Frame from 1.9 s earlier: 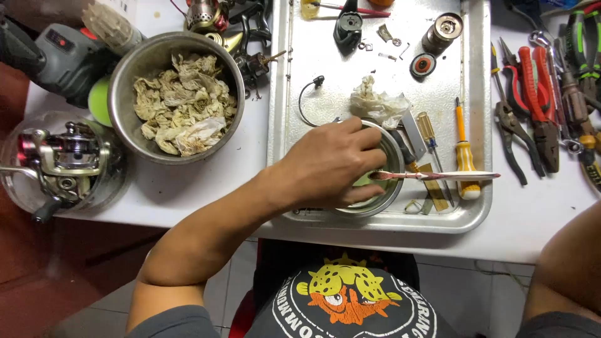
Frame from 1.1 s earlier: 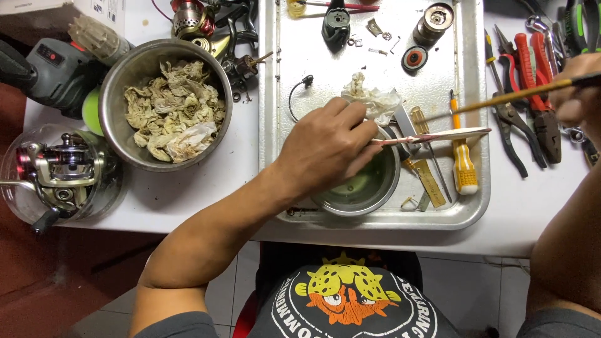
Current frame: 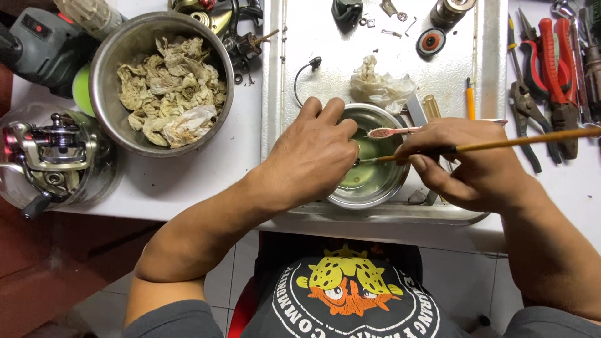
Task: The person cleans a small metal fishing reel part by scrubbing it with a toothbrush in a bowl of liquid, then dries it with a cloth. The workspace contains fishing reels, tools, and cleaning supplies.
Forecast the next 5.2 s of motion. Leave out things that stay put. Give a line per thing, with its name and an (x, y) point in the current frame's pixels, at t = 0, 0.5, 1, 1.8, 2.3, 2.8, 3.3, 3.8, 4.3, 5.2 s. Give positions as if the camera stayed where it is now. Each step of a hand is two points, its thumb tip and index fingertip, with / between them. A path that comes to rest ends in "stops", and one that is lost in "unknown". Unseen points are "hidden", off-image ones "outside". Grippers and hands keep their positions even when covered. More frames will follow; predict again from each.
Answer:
long yellow-handled paintbrush: (498, 144) (495, 162) (496, 165) (501, 166) (501, 159) (499, 164) (500, 167) (503, 161) (499, 160) (496, 154)
left hand: (344, 151)/(334, 159) (353, 153)/(338, 160) (356, 156)/(343, 160) (355, 155)/(345, 160) (356, 154)/(345, 159) (357, 155)/(345, 160) (353, 153)/(345, 160) stops
right hand: (410, 159)/(398, 155) (390, 164)/(385, 157) (384, 164)/(379, 158) (387, 162)/(380, 159) stops

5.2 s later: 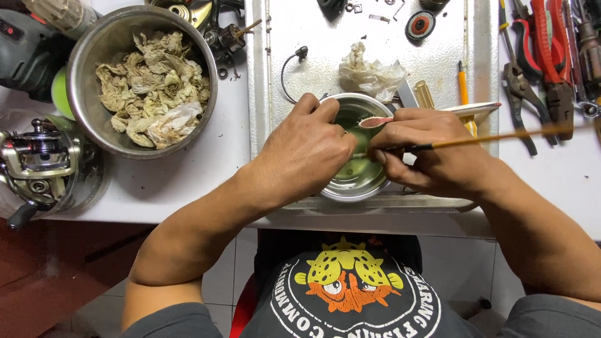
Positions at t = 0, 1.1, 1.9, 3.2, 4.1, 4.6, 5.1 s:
long yellow-handled paintbrush: (490, 138) (489, 162) (492, 153) (493, 147) (491, 150) (492, 156) (493, 142)

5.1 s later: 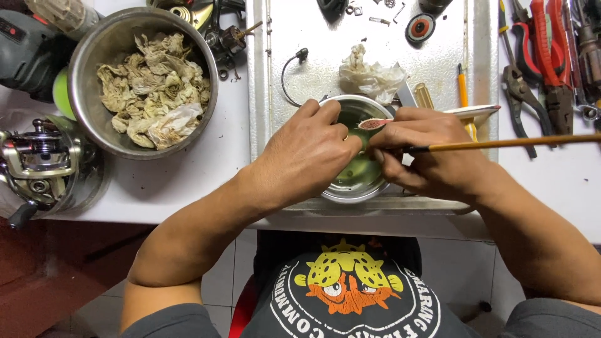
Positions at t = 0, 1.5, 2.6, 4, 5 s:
long yellow-handled paintbrush: (492, 144) (497, 136) (482, 190) (490, 162) (493, 160)
left hand: (339, 147)/(336, 155) (343, 140)/(335, 152) (338, 140)/(349, 135) (351, 158)/(335, 147) (343, 147)/(330, 153)
right hand: (382, 148)/(376, 148) (384, 146)/(377, 148) (374, 163)/(366, 161) (377, 150)/(370, 152) (384, 151)/(376, 153)

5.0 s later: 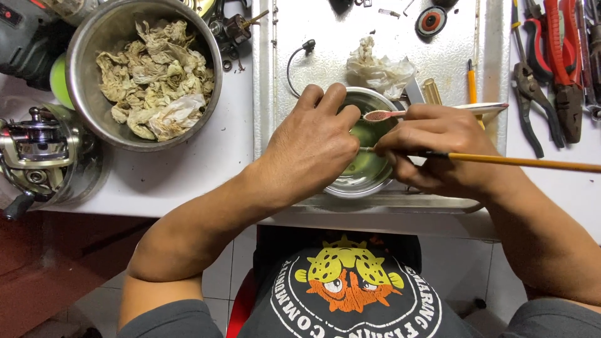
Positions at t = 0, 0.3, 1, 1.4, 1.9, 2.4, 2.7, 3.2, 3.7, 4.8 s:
long yellow-handled paintbrush: (504, 161) (502, 159) (502, 140) (502, 141) (505, 140) (504, 147) (503, 141) stops

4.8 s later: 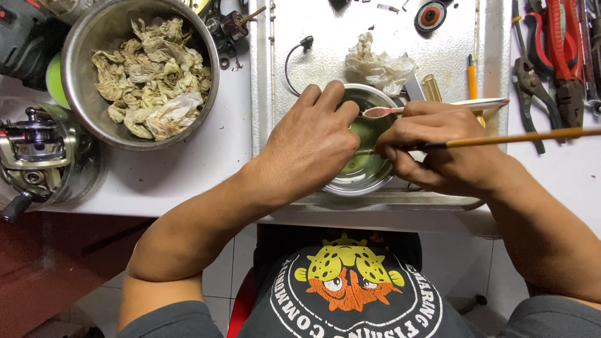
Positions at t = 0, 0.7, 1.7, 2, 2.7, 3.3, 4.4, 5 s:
long yellow-handled paintbrush: (503, 139) (509, 139) (510, 116) (507, 131) (496, 164) (491, 186) (506, 117) (522, 112)
small dark metal reel part: hidden hidden hidden hidden (345, 156) hidden (355, 138) (368, 124)
left hand: (348, 141)/(335, 145) (349, 139)/(338, 142) (342, 137)/(338, 148) (347, 144)/(342, 144) (347, 139)/(341, 142) (347, 138)/(337, 146) (351, 119)/(335, 132) (360, 125)/(349, 117)
right hand: (393, 141)/(383, 147) (392, 140)/(383, 143) (399, 138)/(391, 139) (388, 149)/(384, 147) (376, 157)/(377, 152) (377, 164)/(373, 157) (407, 124)/(392, 127) (409, 128)/(411, 116)

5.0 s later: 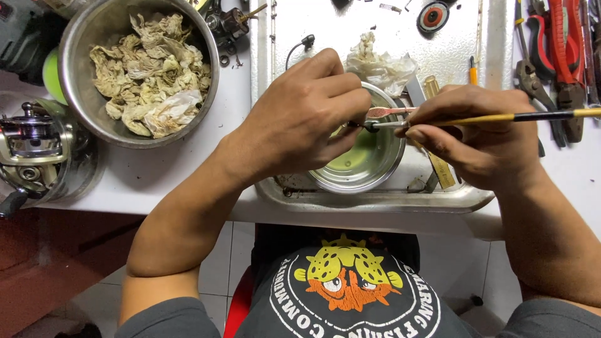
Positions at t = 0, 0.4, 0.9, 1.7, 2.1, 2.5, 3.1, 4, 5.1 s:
long yellow-handled paintbrush: (526, 116) (542, 119) (540, 106) (516, 158) (525, 67) (506, 127) (495, 130) (519, 153) (567, 42)
small dark metal reel part: (370, 126) (377, 122) (379, 125) (383, 118) (383, 137) (379, 133) (378, 131) (378, 134) (390, 136)
left hand: (362, 126)/(351, 119) (373, 133)/(376, 115) (374, 134)/(375, 118) (381, 130)/(369, 129) (374, 139)/(377, 131) (374, 138)/(372, 132) (378, 140)/(365, 137) (375, 138)/(376, 129) (378, 137)/(384, 125)
right hand: (411, 130)/(413, 118) (417, 125)/(418, 112) (419, 124)/(415, 113) (401, 121)/(412, 118) (419, 123)/(409, 119) (399, 136)/(401, 130) (391, 135)/(396, 131) (400, 140)/(402, 134) (461, 82)/(452, 90)

